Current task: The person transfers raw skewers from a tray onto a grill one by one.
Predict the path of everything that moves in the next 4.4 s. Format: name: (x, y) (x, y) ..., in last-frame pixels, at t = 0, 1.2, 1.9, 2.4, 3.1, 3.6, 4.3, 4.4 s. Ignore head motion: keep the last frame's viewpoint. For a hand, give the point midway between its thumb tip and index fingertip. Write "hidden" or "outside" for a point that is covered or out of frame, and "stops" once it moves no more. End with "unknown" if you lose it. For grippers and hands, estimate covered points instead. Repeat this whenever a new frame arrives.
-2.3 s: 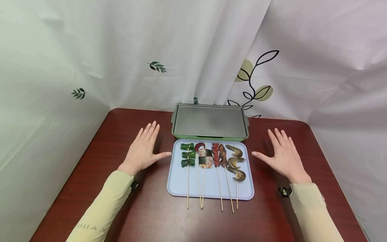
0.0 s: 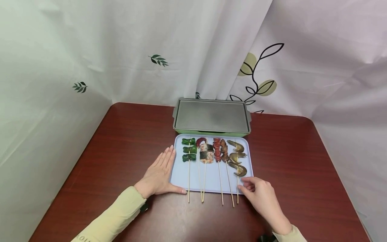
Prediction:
shrimp skewer: (237, 159) (238, 159) (241, 158) (244, 155) (251, 136) (256, 113) (240, 114) (239, 114)
right hand: (237, 186) (241, 186) (246, 188) (251, 187) (257, 172) (256, 146) (241, 137) (240, 137)

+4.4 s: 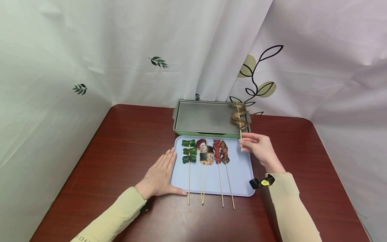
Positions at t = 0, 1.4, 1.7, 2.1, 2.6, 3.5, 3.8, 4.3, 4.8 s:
right hand: (240, 139) (247, 137) (247, 142) (248, 149) (245, 156) (234, 173) (232, 177) (229, 180) (229, 183)

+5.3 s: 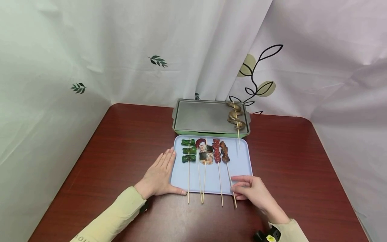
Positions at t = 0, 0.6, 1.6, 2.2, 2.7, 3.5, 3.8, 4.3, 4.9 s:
brown meat skewer: (225, 155) (227, 155) (226, 135) (229, 115) (225, 111) (224, 114) stops
right hand: (230, 185) (231, 187) (232, 175) (229, 149) (224, 137) (223, 137) (225, 135) (227, 136) (231, 150)

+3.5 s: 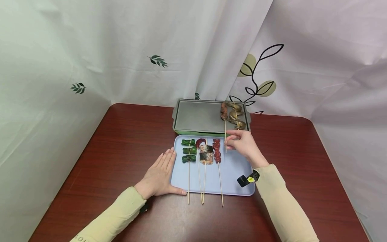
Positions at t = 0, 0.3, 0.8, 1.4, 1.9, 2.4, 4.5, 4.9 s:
right hand: (224, 137) (225, 135) (228, 137) (231, 150) (231, 165) (223, 179) (221, 183) (221, 183)

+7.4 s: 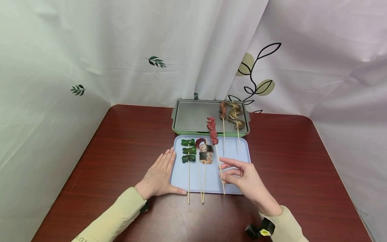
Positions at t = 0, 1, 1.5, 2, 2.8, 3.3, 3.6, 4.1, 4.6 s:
red meat skewer: (213, 135) (218, 108) (216, 113) stops
right hand: (218, 170) (217, 132) (216, 133) (218, 132) (225, 144) (219, 163) (213, 172) (205, 181) (204, 182)

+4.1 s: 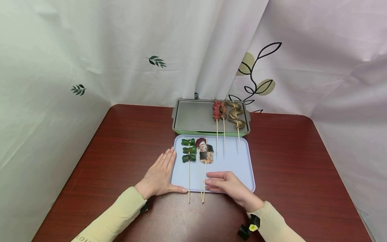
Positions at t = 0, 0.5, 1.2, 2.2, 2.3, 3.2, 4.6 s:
fish chunk skewer: (207, 155) (206, 155) (209, 154) (208, 155) (208, 155) (200, 146) (206, 112)
right hand: (206, 180) (205, 182) (210, 183) (211, 186) (210, 187) (204, 180) (203, 132)

